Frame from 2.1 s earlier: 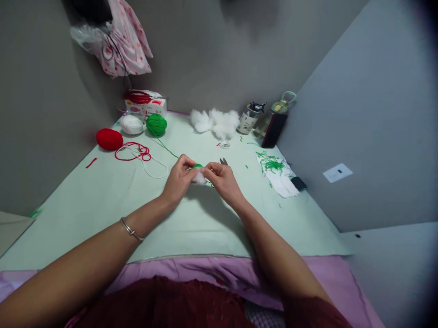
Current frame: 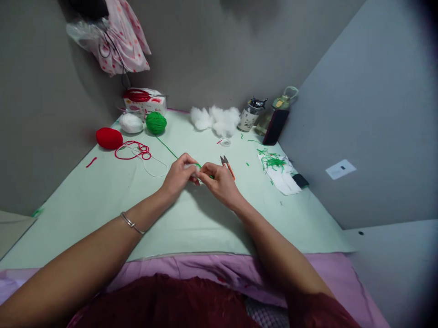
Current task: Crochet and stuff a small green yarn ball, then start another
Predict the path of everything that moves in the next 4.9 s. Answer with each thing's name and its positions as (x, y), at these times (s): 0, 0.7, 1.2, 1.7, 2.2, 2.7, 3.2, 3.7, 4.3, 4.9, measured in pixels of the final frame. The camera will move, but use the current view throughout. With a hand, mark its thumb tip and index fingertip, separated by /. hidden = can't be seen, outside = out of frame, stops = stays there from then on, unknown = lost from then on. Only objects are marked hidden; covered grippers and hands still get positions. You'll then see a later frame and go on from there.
small green crocheted ball: (198, 168) (198, 166) (202, 163) (197, 165) (197, 164) (197, 164) (199, 163) (200, 163) (174, 146) (181, 152)
tuft of white stuffing: (196, 173) (190, 166) (196, 166) (194, 171) (195, 170) (194, 170) (195, 171) (197, 171) (171, 151) (178, 158)
yellow-handled crochet hook: (203, 171) (203, 171) (203, 171) (203, 171) (203, 171) (203, 171) (203, 171) (203, 171) (203, 171) (213, 163)
left hand: (200, 170)/(195, 165) (201, 169)/(194, 163) (204, 162)/(201, 161) (201, 169)/(195, 162) (198, 163)/(195, 162) (201, 165)/(196, 161) (200, 164)/(199, 160) (201, 166)/(200, 160) (180, 147)/(174, 142) (186, 154)/(178, 149)
right hand: (196, 172)/(201, 181) (199, 172)/(199, 180) (202, 161)/(209, 175) (198, 169)/(203, 178) (199, 164)/(205, 177) (198, 166)/(201, 179) (198, 165)/(205, 178) (201, 166)/(207, 178) (202, 163)/(195, 162) (212, 168)/(209, 166)

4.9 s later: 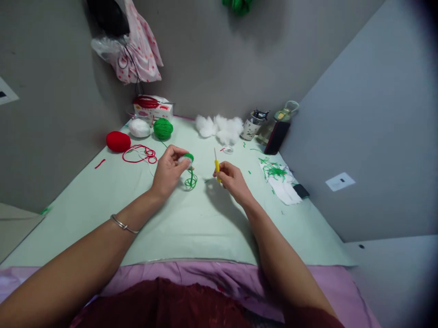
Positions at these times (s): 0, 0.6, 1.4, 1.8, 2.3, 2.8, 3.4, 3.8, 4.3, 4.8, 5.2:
small green crocheted ball: (188, 159) (190, 159) (196, 163) (197, 165) (200, 166) (201, 168) (199, 163) (205, 169) (207, 167) (202, 167) (201, 168)
tuft of white stuffing: (185, 164) (186, 163) (193, 170) (194, 170) (197, 171) (197, 174) (195, 168) (201, 175) (206, 173) (203, 174) (201, 175)
yellow-handled crochet hook: (218, 169) (205, 176) (209, 191) (215, 190) (222, 188) (207, 185) (213, 180) (217, 176) (221, 174) (219, 169) (217, 191)
left hand: (193, 160)/(186, 155) (194, 161)/(188, 155) (199, 168)/(194, 162) (200, 169)/(195, 163) (203, 171)/(198, 165) (204, 171)/(199, 168) (200, 164)/(195, 162) (206, 171)/(201, 166) (209, 169)/(206, 167) (206, 169)/(201, 165) (205, 172)/(199, 168)
right hand: (217, 175)/(213, 173) (205, 176)/(198, 176) (203, 176)/(194, 184) (205, 174)/(196, 180) (207, 172)/(205, 178) (200, 181)/(202, 191) (211, 171)/(206, 174) (205, 173)/(206, 168) (208, 169)/(209, 165) (213, 168)/(209, 167) (206, 177)/(198, 187)

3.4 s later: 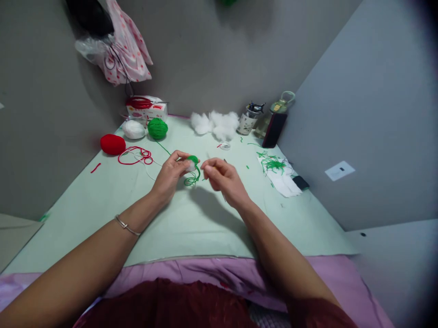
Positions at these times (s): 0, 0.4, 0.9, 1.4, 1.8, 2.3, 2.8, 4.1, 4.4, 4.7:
small green crocheted ball: (193, 161) (200, 167) (201, 165) (196, 165) (195, 166) (197, 167) (196, 170) (187, 157) (194, 162) (196, 165)
tuft of white stuffing: (190, 166) (197, 173) (200, 170) (198, 172) (196, 173) (196, 173) hidden (187, 164) (195, 168) (196, 172)
yellow-handled crochet hook: (207, 177) (213, 173) (215, 171) (214, 166) (213, 188) (219, 188) (202, 182) hidden hidden hidden
left hand: (194, 162)/(190, 160) (200, 168)/(196, 164) (203, 166)/(201, 165) (200, 167)/(196, 163) (200, 169)/(193, 166) (200, 173)/(196, 168) (197, 171)/(195, 172) (191, 161)/(193, 157) (195, 164)/(196, 159) (198, 165)/(197, 162)
right hand: (204, 168)/(200, 171) (200, 171)/(201, 165) (202, 167)/(204, 162) (207, 165)/(204, 164) (200, 174)/(194, 185) (204, 173)/(200, 181) (196, 180)/(197, 188) (200, 166)/(201, 179) (214, 158)/(217, 164) (198, 168)/(198, 181)

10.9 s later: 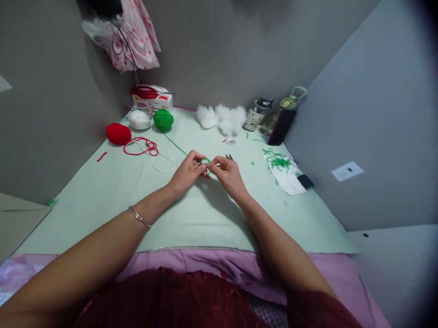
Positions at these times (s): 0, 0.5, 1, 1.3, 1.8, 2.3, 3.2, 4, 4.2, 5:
right hand: (204, 163)/(211, 171) (203, 170)/(206, 177) (208, 165)/(210, 172) (215, 159)/(218, 168) (204, 165)/(211, 174) (208, 168)/(208, 175) (208, 165)/(211, 175) stops

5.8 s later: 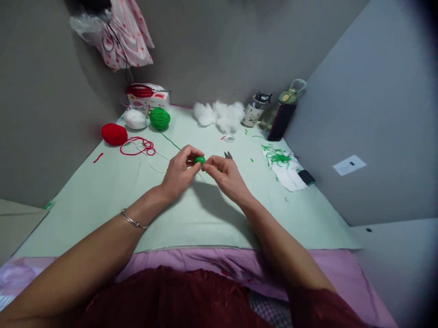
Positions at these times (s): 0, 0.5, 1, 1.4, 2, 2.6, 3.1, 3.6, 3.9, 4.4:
small green crocheted ball: (199, 160) (202, 155) (199, 155) (192, 158) (189, 160) (178, 152) (195, 169) (202, 169) (201, 173) (197, 169)
left hand: (204, 164)/(202, 159) (205, 157)/(201, 149) (204, 157)/(199, 153) (199, 161)/(197, 157) (192, 160)/(189, 155) (180, 151)/(181, 147) (202, 164)/(201, 163) (206, 165)/(206, 167) (208, 166)/(207, 169) (205, 173)/(201, 165)
right hand: (203, 165)/(206, 173) (204, 162)/(207, 172) (200, 169)/(199, 177) (209, 159)/(207, 171) (230, 145)/(222, 150) (248, 136)/(244, 140) (201, 170)/(198, 171) (214, 154)/(216, 160) (202, 169)/(210, 177) (200, 167)/(205, 177)

